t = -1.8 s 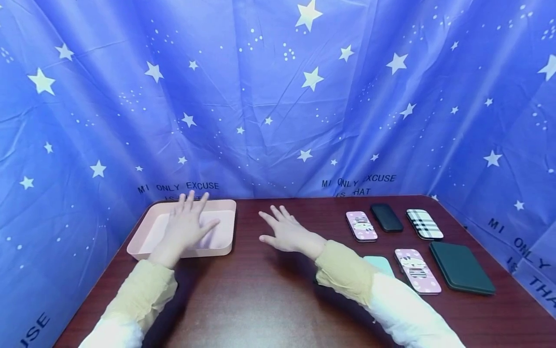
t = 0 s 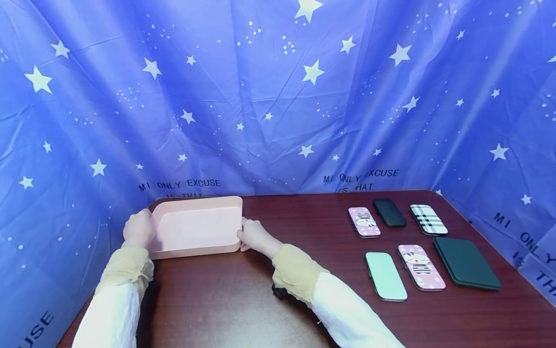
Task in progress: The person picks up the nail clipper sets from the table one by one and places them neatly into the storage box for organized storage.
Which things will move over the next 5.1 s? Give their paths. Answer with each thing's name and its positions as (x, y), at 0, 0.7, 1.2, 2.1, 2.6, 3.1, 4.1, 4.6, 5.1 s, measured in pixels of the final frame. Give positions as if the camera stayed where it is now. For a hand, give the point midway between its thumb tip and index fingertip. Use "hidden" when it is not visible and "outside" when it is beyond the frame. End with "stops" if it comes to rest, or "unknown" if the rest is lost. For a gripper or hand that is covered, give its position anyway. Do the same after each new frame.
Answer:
pink rectangular plastic tray: (192, 227) (206, 229) (220, 230) (246, 235) (262, 238) (273, 240) (287, 246) (292, 250) (300, 253)
left hand: (155, 217) (163, 230) (177, 232) (201, 235) (218, 241) (227, 241) (239, 247) (244, 249) unknown
right hand: (244, 229) (256, 230) (271, 232) (299, 237) (316, 240) (328, 243) (346, 249) (354, 250) (362, 254)

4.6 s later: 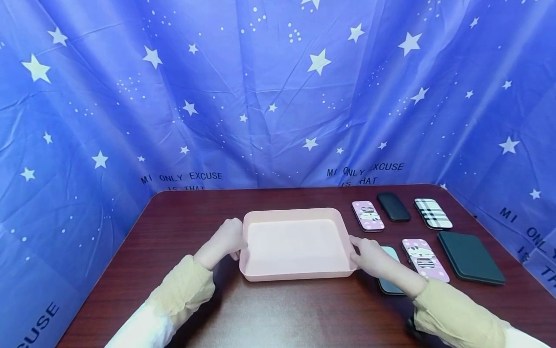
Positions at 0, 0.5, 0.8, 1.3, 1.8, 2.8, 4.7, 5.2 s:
mint green nail clipper case: (390, 271) (390, 271) (390, 271) (390, 271) (390, 271) (387, 269) (387, 242) (350, 219)
right hand: (358, 245) (366, 249) (368, 249) (369, 249) (393, 243) (396, 262) (394, 233) (361, 210)

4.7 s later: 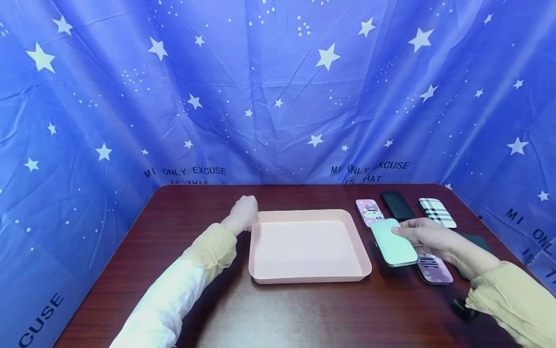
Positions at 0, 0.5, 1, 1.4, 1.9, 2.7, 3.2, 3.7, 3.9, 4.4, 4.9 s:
mint green nail clipper case: (394, 242) (358, 218) (317, 216) (297, 222) (280, 237) (267, 242) stops
right hand: (399, 232) (366, 208) (326, 209) (307, 213) (288, 227) (273, 235) (279, 240) (280, 245) (280, 245) (284, 235) (291, 216)

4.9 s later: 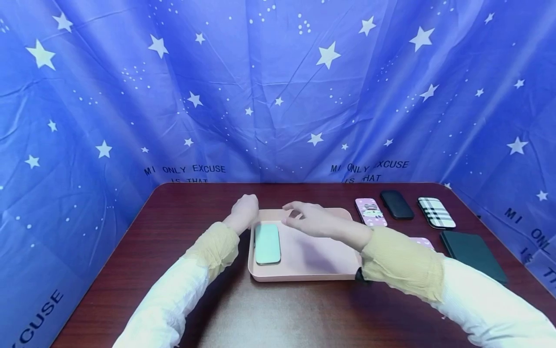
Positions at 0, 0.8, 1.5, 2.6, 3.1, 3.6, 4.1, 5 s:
right hand: (291, 214) (343, 192) (412, 196) (427, 232) (431, 246) unknown

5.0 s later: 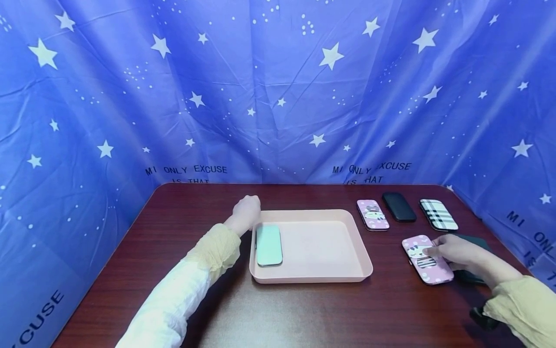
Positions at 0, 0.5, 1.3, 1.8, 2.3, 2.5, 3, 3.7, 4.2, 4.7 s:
pink cartoon nail clipper case: (427, 259) (415, 246) (396, 226) (373, 209) (354, 203) (348, 202) (335, 204) (314, 221) (310, 226) (306, 232)

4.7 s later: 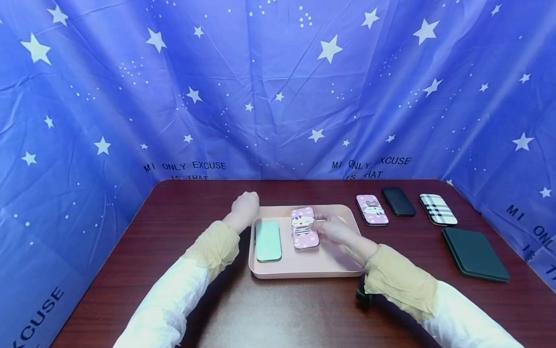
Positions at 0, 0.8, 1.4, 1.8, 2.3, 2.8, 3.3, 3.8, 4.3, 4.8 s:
pink cartoon nail clipper case: (305, 228) (301, 235) (300, 237) stops
right hand: (317, 225) (313, 230) (313, 232) (312, 233) (311, 237) (312, 236) (315, 234) (322, 232) (330, 219) (350, 209)

